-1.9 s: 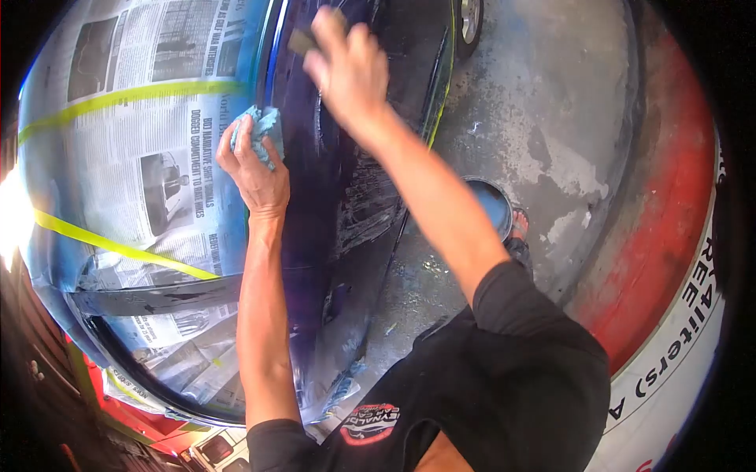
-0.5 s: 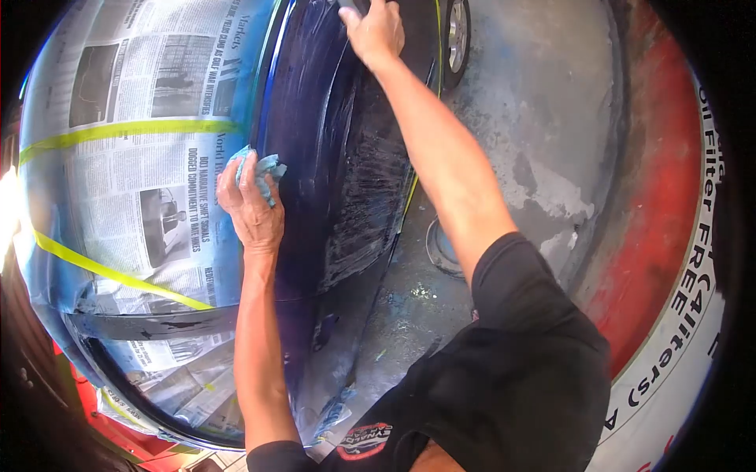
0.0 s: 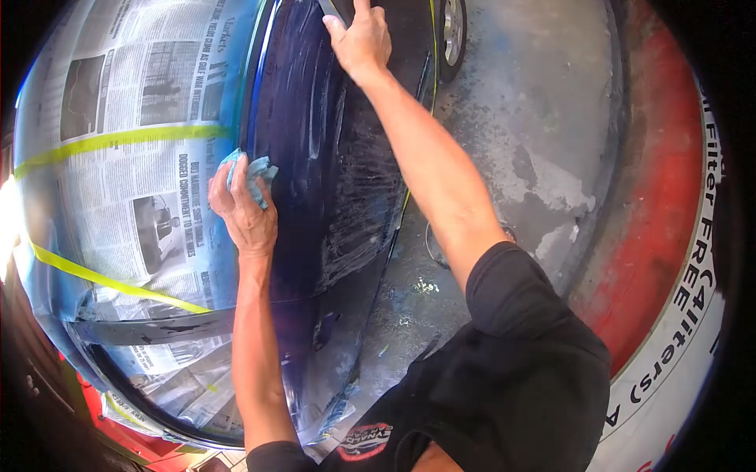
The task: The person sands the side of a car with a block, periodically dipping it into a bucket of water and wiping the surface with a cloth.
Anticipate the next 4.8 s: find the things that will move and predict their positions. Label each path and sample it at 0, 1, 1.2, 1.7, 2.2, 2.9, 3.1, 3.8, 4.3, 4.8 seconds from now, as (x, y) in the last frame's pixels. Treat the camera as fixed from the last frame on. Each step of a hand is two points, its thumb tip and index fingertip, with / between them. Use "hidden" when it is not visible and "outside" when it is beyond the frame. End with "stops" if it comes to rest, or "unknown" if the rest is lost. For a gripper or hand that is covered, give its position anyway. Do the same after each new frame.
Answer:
light blue cloth: (250, 175) (252, 175) (252, 174) (253, 174) (260, 174) (342, 28) (331, 155) (455, 238) (452, 231) (450, 223)
black sanding block with sandpaper: (337, 9) (330, 95) (346, 47) (358, 22) (404, 56) (572, 246) (558, 246) (470, 226) (466, 228) (462, 230)
left hand: (255, 178)/(241, 155) (258, 176)/(243, 154) (258, 177)/(245, 155) (271, 175)/(250, 156) (286, 190)/(269, 165) (329, 35)/(350, 19) (332, 184)/(345, 164) (455, 233)/(452, 233) (460, 241)/(458, 231) (455, 223)/(452, 217)
right hand: (325, 22)/outside (318, 113)/(345, 69) (333, 61)/(360, 23) (343, 35)/(379, 6) (398, 64)/(415, 38) (563, 248)/(577, 238) (550, 247)/(563, 237) (462, 233)/(479, 223) (465, 238)/(470, 232) (455, 237)/(466, 226)

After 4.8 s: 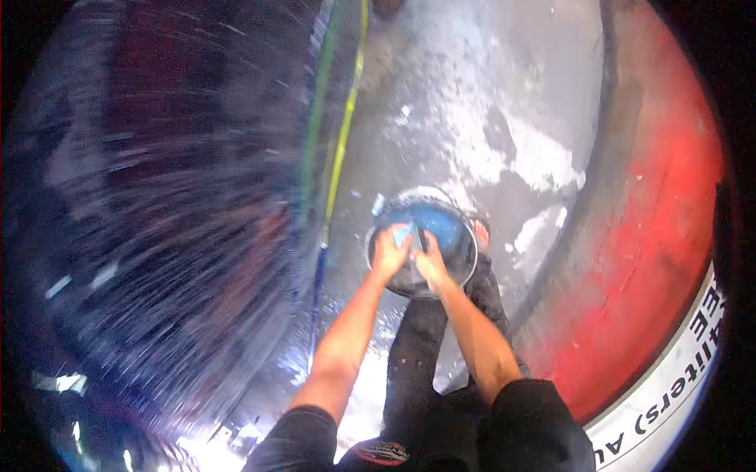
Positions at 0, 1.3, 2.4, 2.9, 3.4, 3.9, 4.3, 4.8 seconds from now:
light blue cloth: (402, 236) hidden (70, 428) hidden hidden (64, 433) stops
black sanding block with sandpaper: (421, 241) (388, 53) hidden hidden hidden hidden hidden hidden
right hand: (411, 255)/(426, 232) (361, 90)/outside unknown

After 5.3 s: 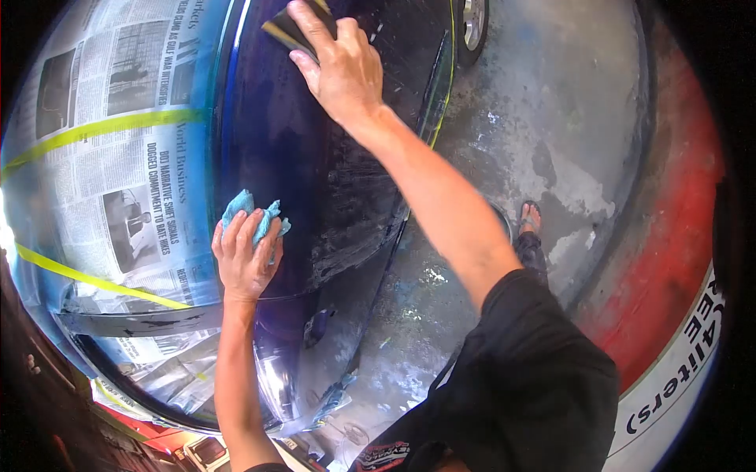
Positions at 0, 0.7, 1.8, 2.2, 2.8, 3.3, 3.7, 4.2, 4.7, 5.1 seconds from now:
black sanding block with sandpaper: (299, 26) (312, 199) (317, 62) (329, 21) outside outside outside outside (337, 24) (324, 3)
right hand: (299, 59)/(293, 11) (314, 208)/(300, 197) (309, 96)/(313, 47) (317, 50)/(331, 1) outside outside outside (311, 22)/outside (322, 53)/(341, 2) (308, 32)/outside

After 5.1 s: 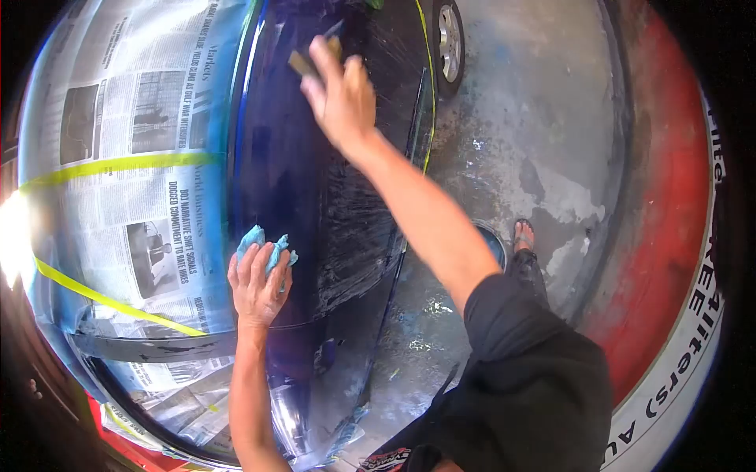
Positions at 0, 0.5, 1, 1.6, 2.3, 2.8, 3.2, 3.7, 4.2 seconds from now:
light blue cloth: (265, 248) (265, 248) (264, 247) (265, 247) (261, 248) (233, 250) stops
black sanding block with sandpaper: (315, 59) (290, 104) (285, 41) (308, 43) (264, 146) (263, 121) (280, 96) (290, 125) (307, 190)
right hand: (304, 85)/(317, 45) (284, 129)/(276, 94) (283, 68)/(278, 29) (296, 68)/(305, 26) (272, 171)/(250, 141) (261, 149)/(252, 116) (273, 114)/(274, 75) (288, 155)/(284, 123) (304, 207)/(296, 188)

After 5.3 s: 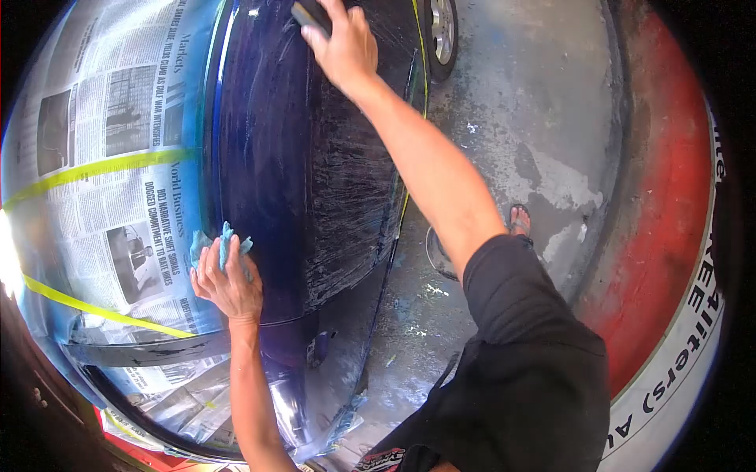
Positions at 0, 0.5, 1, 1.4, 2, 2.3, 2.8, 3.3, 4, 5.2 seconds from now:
light blue cloth: (221, 247) (220, 245) (219, 247) (219, 246) (219, 245) (219, 245) (220, 245) (221, 246) (265, 31) (303, 296)
black sanding block with sandpaper: (314, 17) (312, 16) (264, 120) (248, 139) (255, 49) (279, 113) (293, 61) outside (632, 292) (622, 182)
right hand: (307, 37)/(321, 0) (298, 45)/(313, 6) (261, 146)/(240, 111) (253, 158)/(235, 134) (258, 81)/(247, 41) (272, 134)/(263, 91) (289, 84)/(296, 41) (318, 18)/outside (625, 296)/(637, 286) (615, 190)/(620, 169)

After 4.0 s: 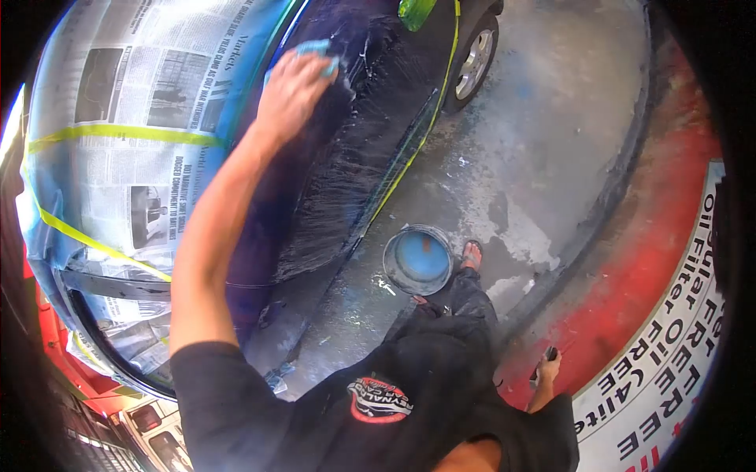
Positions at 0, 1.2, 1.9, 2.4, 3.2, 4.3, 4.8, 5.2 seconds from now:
light blue cloth: (313, 57) (273, 270) (174, 220) (81, 153) (57, 289) (115, 376) (175, 404) (201, 401)
black sanding block with sandpaper: (550, 354) (570, 265) (531, 281) (466, 270) (420, 204) (439, 263) (420, 286) (404, 303)
left hand: (319, 86)/(333, 72) (285, 289)/(290, 280) (204, 247)/(203, 236) (118, 179)/(120, 172) (67, 280)/(56, 281) (115, 371)/(110, 372) (174, 401)/(171, 403) (199, 402)/(202, 399)
right hand: (542, 355)/(557, 350) (560, 268)/(573, 253) (520, 288)/(538, 275) (457, 257)/(478, 241) (412, 210)/(428, 180) (430, 272)/(445, 253) (395, 301)/(410, 283) (389, 308)/(404, 290)

